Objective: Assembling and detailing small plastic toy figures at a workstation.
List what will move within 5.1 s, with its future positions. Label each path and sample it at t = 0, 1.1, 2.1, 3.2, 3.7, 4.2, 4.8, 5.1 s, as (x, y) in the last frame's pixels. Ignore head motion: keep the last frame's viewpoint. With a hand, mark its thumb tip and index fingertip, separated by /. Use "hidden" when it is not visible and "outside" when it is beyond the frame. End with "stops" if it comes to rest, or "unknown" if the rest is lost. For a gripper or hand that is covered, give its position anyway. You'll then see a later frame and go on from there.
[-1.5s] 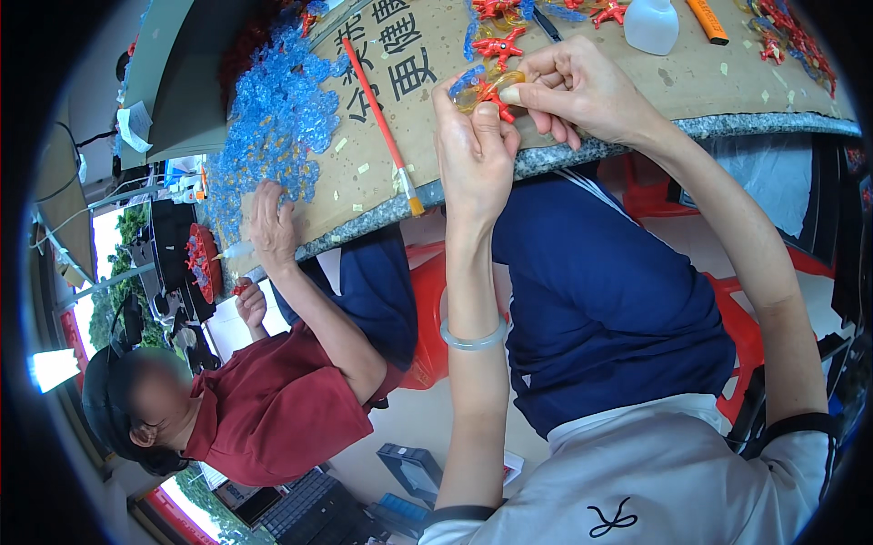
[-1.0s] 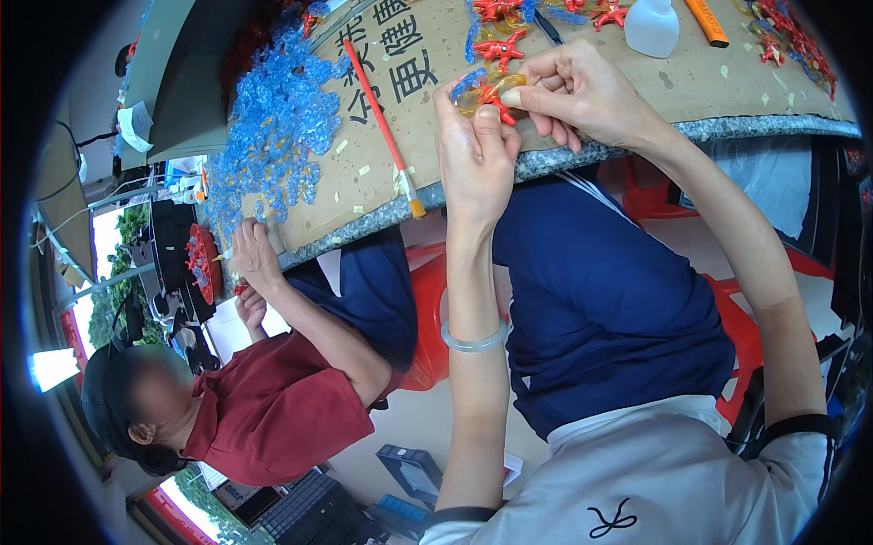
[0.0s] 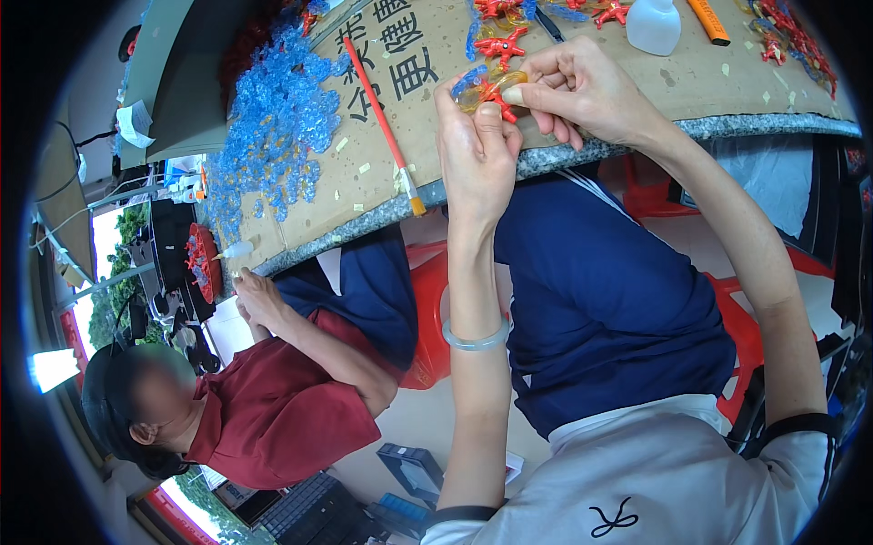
red toy figure with amber ring and blue base: (491, 91) (550, 267) (562, 284) (562, 294) (565, 295) (575, 287) (582, 288) (583, 289)
left hand: (488, 101)/(484, 83) (558, 299)/(510, 221) (572, 317)/(553, 230) (555, 330)/(564, 241) (553, 301)/(539, 246) (555, 292)/(547, 277) (562, 290)/(558, 304) (564, 288)/(560, 305)
right hand: (511, 95)/(538, 116) (572, 294)/(555, 283) (580, 309)/(569, 306) (575, 333)/(571, 321) (596, 287)/(584, 236) (582, 278)/(567, 267) (580, 278)/(572, 275) (580, 280)/(572, 276)

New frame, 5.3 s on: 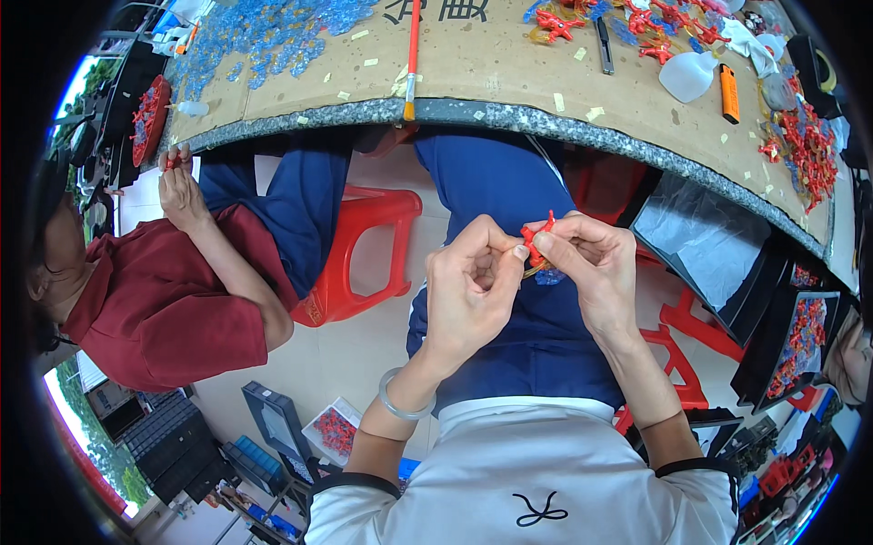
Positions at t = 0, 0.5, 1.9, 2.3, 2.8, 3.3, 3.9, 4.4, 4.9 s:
red toy figure with amber ring and blue base: (540, 251) (547, 243) (548, 244) (548, 243) (544, 249) (548, 230) (547, 235) (523, 256) (530, 219)
left hand: (517, 247)/(510, 260) (520, 232)/(519, 247) (525, 227)/(510, 260) (526, 226)/(514, 258) (515, 221)/(520, 267) (524, 219)/(520, 184) (531, 235)/(528, 199) (517, 240)/(525, 214) (512, 237)/(530, 209)
right hand: (541, 240)/(533, 234) (550, 231)/(539, 227) (550, 230)/(544, 234) (551, 229)/(544, 233) (551, 225)/(538, 233) (566, 217)/(524, 227) (554, 242)/(532, 246) (568, 220)/(557, 223) (559, 233)/(563, 213)

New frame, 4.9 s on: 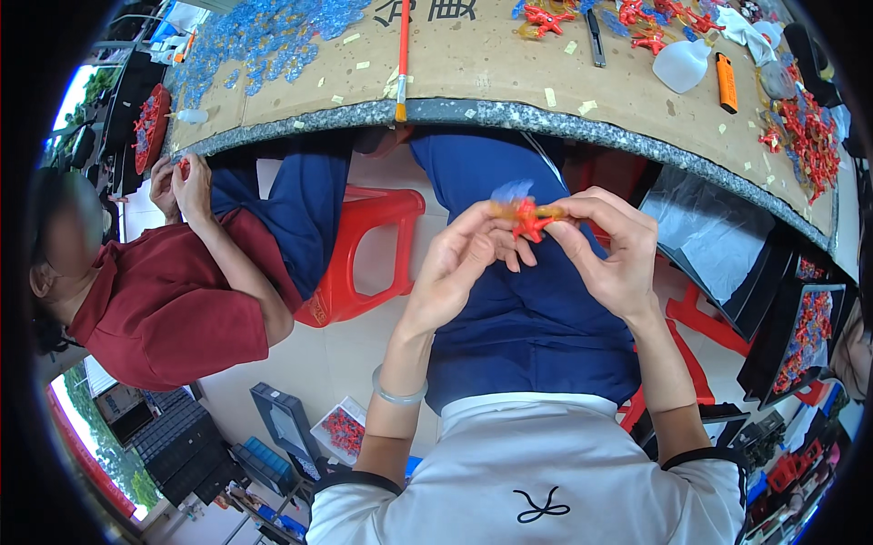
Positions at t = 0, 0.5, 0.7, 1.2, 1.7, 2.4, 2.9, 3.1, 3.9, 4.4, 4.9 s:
red toy figure with amber ring and blue base: (524, 215) (519, 222) (518, 220) (520, 224) (531, 218) (537, 239) (540, 258) (539, 265) (534, 261) (515, 264) (525, 258)
left hand: (505, 234)/(524, 206) (521, 233)/(516, 224) (513, 235)/(511, 227) (518, 236)/(511, 233) (546, 251)/(517, 202) (531, 261)/(522, 222) (546, 283)/(527, 234) (543, 288)/(524, 240) (531, 277)/(537, 248) (498, 264)/(533, 238) (511, 296)/(542, 238)
right hand: (554, 229)/(556, 209) (550, 240)/(551, 221) (549, 241)/(551, 219) (547, 244)/(549, 229) (543, 248)/(544, 241) (544, 284)/(551, 197) (544, 306)/(541, 221) (543, 319)/(540, 233) (529, 322)/(534, 228) (510, 324)/(523, 221) (543, 274)/(551, 225)

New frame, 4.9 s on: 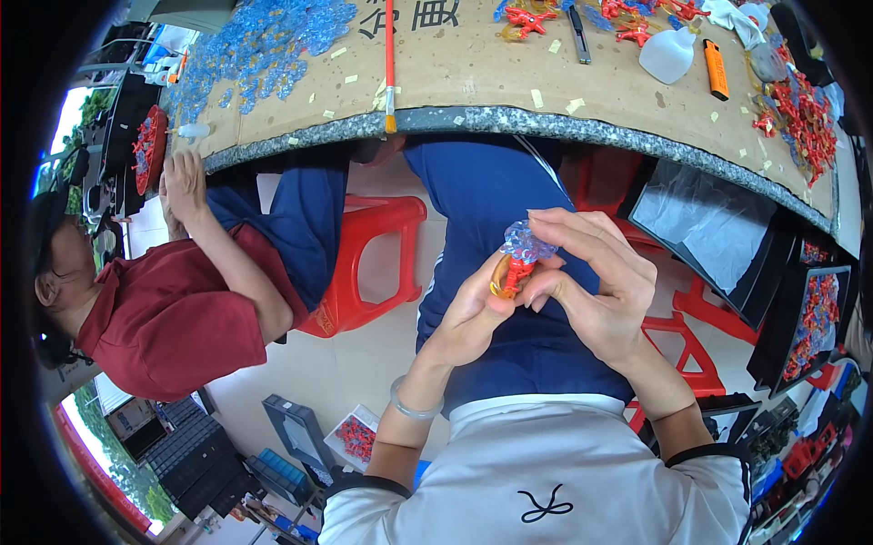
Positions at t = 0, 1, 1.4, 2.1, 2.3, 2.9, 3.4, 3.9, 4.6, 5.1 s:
red toy figure with amber ring and blue base: (520, 262) (518, 269) (524, 273) (540, 268) (540, 268) (538, 263) (534, 261) (533, 260) (520, 255) (520, 255)
left hand: (506, 300)/(537, 239) (507, 301)/(538, 253) (520, 316)/(539, 262) (544, 309)/(525, 245) (544, 309)/(525, 245) (541, 306)/(523, 243) (536, 300)/(510, 241) (538, 316)/(504, 231) (496, 238)/(494, 228) (495, 237)/(493, 228)
right hand: (538, 276)/(542, 228) (549, 267)/(545, 240) (548, 274)/(548, 247) (559, 302)/(561, 248) (557, 302)/(560, 248) (548, 287)/(552, 230) (557, 279)/(557, 230) (557, 272)/(552, 225) (556, 264)/(513, 257) (557, 265)/(513, 261)

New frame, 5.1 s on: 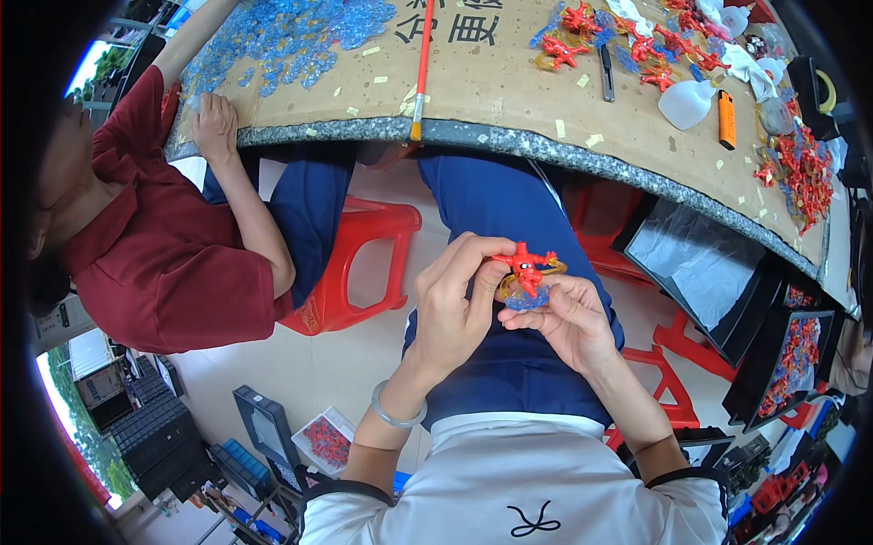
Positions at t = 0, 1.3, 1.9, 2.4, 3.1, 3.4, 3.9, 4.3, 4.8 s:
red toy figure with amber ring and blue base: (527, 275) (519, 291) (503, 275) (422, 260) (468, 271) (471, 276) (467, 274) (457, 274) (611, 283)
red-handled paintbrush: (424, 56) (424, 56) (424, 56) (426, 42) (588, 147) (608, 175) (543, 67) (507, 38) (507, 38)
left hand: (506, 255)/(504, 246) (504, 270)/(496, 271) (510, 287)/(523, 269) (424, 264)/(431, 259) (475, 278)/(467, 271) (476, 283)/(470, 276) (471, 284)/(468, 273) (469, 286)/(477, 259) (577, 285)/(575, 232)
right hand: (560, 289)/(518, 280) (548, 309)/(509, 303) (514, 308)/(501, 275) (422, 74)/(445, 45) (514, 201)/(519, 181) (511, 231)/(519, 213) (510, 122)/(517, 106) (517, 91)/(524, 62) (629, 282)/(632, 277)

